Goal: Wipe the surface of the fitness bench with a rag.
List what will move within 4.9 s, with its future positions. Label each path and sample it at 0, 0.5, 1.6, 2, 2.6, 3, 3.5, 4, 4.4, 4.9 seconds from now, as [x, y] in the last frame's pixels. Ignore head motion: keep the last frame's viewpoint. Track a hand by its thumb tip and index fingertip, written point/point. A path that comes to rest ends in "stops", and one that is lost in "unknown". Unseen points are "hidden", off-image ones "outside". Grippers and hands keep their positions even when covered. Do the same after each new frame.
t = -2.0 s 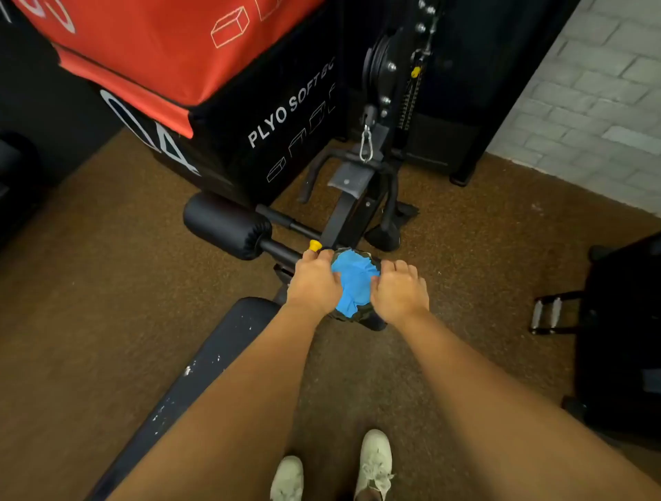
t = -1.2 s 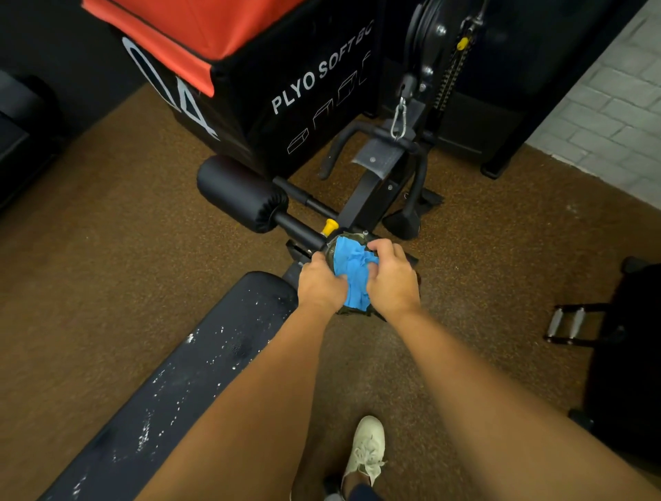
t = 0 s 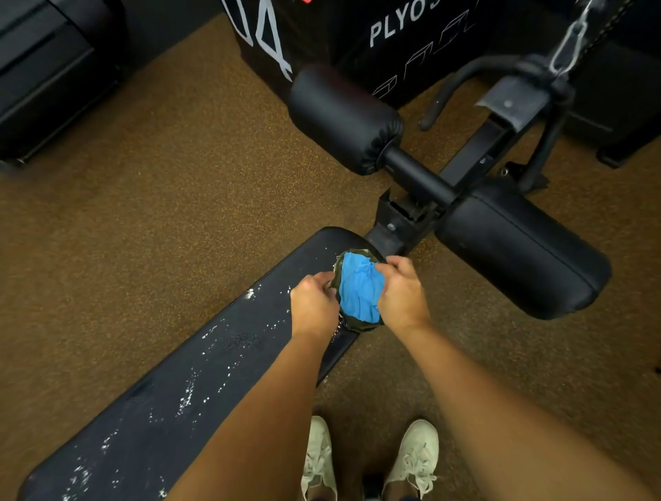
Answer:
blue and camouflage rag bundle: [360, 288] [358, 279] [364, 267] [353, 270] [354, 274] [356, 268] [348, 277] [349, 285] [358, 272] [350, 251]
left hand: [327, 290]/[332, 274] [299, 305]/[294, 285] [306, 303]/[288, 280] stops
right hand: [383, 287]/[380, 262] [336, 286]/[347, 256] [346, 270]/[366, 245] [336, 276]/[352, 248] [345, 282]/[354, 252] [345, 273]/[357, 243] [335, 283]/[345, 252] [343, 293]/[346, 261] [352, 278]/[361, 248] [337, 256]/[353, 228]

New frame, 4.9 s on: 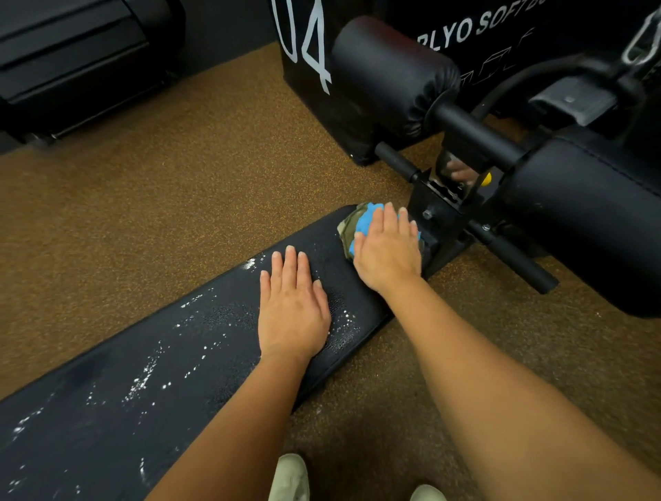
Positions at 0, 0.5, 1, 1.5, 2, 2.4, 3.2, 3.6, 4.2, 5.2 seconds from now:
blue and camouflage rag bundle: [376, 232] [345, 236] [347, 237] [349, 220] [320, 238] [342, 224] [354, 220] [358, 221] [372, 225] [393, 253]
left hand: [316, 281]/[298, 252] [316, 281]/[298, 252] [314, 280]/[295, 252] [316, 281]/[296, 251] [316, 281]/[294, 251] [316, 281]/[296, 252] [316, 280]/[296, 252] [322, 266]/[298, 236] [322, 266]/[298, 236] [317, 271]/[299, 242]
right hand: [361, 234]/[383, 207] [330, 237]/[339, 207] [340, 238]/[340, 210] [333, 220]/[342, 198] [312, 229]/[307, 215] [330, 221]/[334, 202] [340, 214]/[353, 195] [345, 212]/[362, 196] [354, 220]/[378, 199] [379, 253]/[416, 235]

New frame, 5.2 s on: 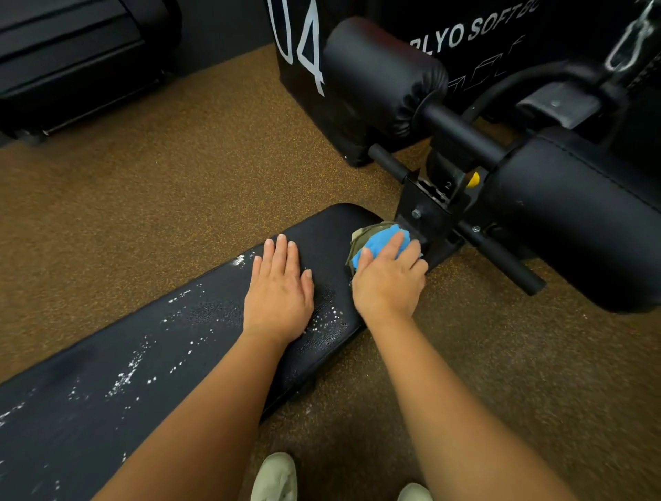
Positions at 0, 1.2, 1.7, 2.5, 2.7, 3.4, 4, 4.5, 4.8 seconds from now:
blue and camouflage rag bundle: [382, 251] [344, 278] [319, 293] [311, 303] [320, 278] [302, 269] [286, 273] [284, 251] [285, 252]
left hand: [306, 267]/[289, 239] [275, 285]/[262, 256] [269, 287]/[260, 258] [255, 293]/[243, 265] [253, 291]/[242, 263] [241, 291]/[225, 265] [232, 296]/[218, 269] [226, 293]/[211, 268] [227, 295]/[211, 268]
right hand: [367, 251]/[404, 233] [331, 286]/[346, 254] [299, 303]/[314, 266] [300, 318]/[306, 280] [300, 283]/[318, 245] [280, 275]/[292, 241] [275, 280]/[275, 246] [262, 255]/[273, 224] [268, 254]/[276, 224]

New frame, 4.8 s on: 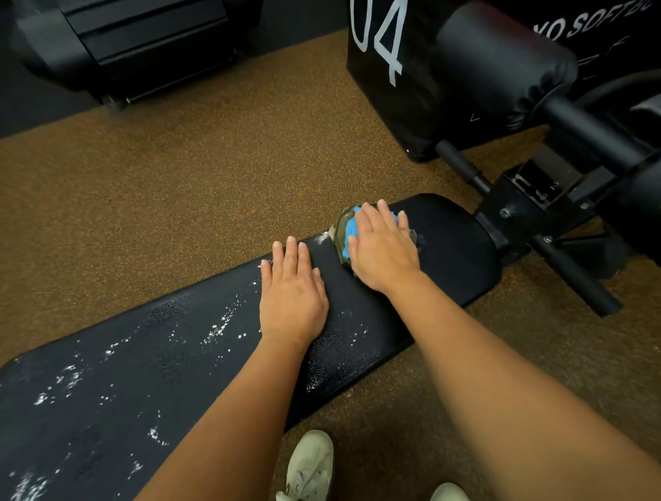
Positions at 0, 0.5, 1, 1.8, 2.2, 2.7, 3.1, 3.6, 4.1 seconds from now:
blue and camouflage rag bundle: [369, 234] [347, 243] [364, 240] [352, 244] [350, 245] [357, 246] [366, 241] [341, 249] [356, 236]
left hand: [314, 267]/[298, 240] [312, 267]/[296, 240] [311, 267]/[296, 239] [311, 269]/[293, 244] [310, 267]/[292, 245] [299, 262]/[283, 244] [297, 265]/[283, 242] stops
right hand: [355, 233]/[363, 206] [326, 250]/[320, 223] [345, 242]/[342, 219] [326, 249]/[328, 223] [327, 250]/[321, 236] [340, 245]/[337, 233] [345, 245]/[347, 221] [322, 254]/[319, 238] [332, 241]/[342, 214]

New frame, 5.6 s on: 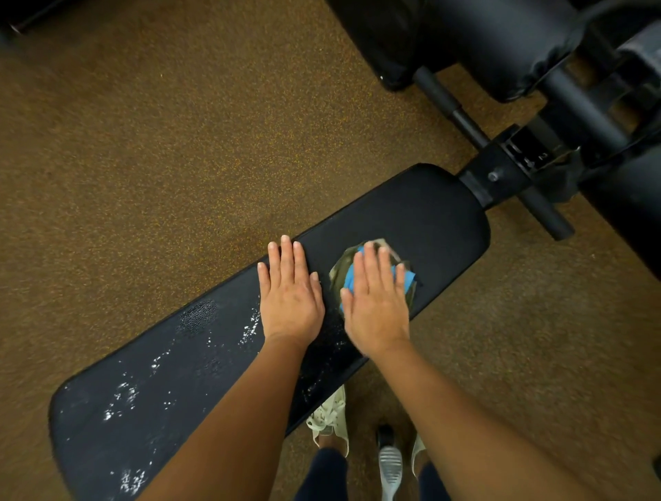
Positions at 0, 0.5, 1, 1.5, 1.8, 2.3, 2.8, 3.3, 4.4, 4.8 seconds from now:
blue and camouflage rag bundle: [372, 279] [377, 304] [405, 283] [402, 283] [424, 263] [410, 288] [407, 293] [419, 289] [421, 289] [411, 297]
right hand: [348, 287]/[364, 253] [362, 315]/[372, 280] [393, 284]/[412, 257] [385, 284]/[409, 261] [419, 265]/[446, 249] [399, 286]/[429, 276] [387, 281]/[431, 286] [418, 275]/[459, 290] [423, 278]/[450, 293] [411, 286]/[445, 301]

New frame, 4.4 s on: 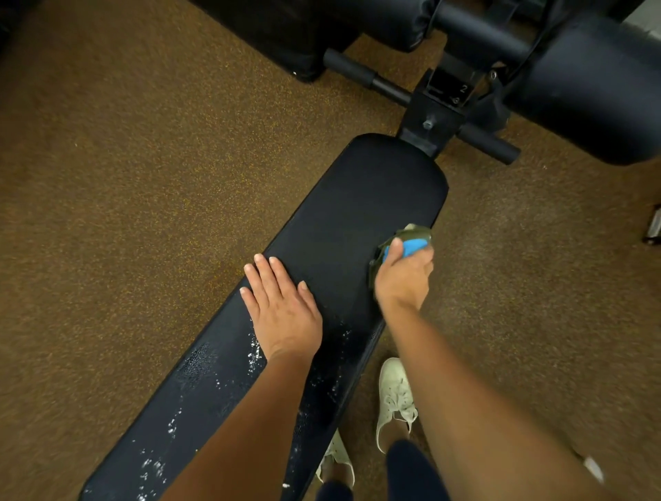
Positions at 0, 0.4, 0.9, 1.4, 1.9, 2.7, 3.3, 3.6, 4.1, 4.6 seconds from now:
blue and camouflage rag bundle: [402, 253] [396, 264] [373, 311] [376, 298] [347, 317] [342, 328] [347, 329] [359, 316] [341, 344] [344, 345]
left hand: [297, 284]/[268, 263] [297, 284]/[268, 263] [296, 288]/[270, 263] [292, 297]/[270, 266] [288, 298]/[269, 267] [282, 304]/[273, 270] [281, 307]/[272, 271] stops
right hand: [399, 241]/[430, 246] [391, 253]/[428, 256] [362, 301]/[404, 297] [356, 296]/[398, 289] [318, 329]/[344, 294] [325, 341]/[343, 301] [323, 334]/[353, 304] [336, 318]/[370, 296] [318, 355]/[344, 320] [324, 351]/[356, 323]

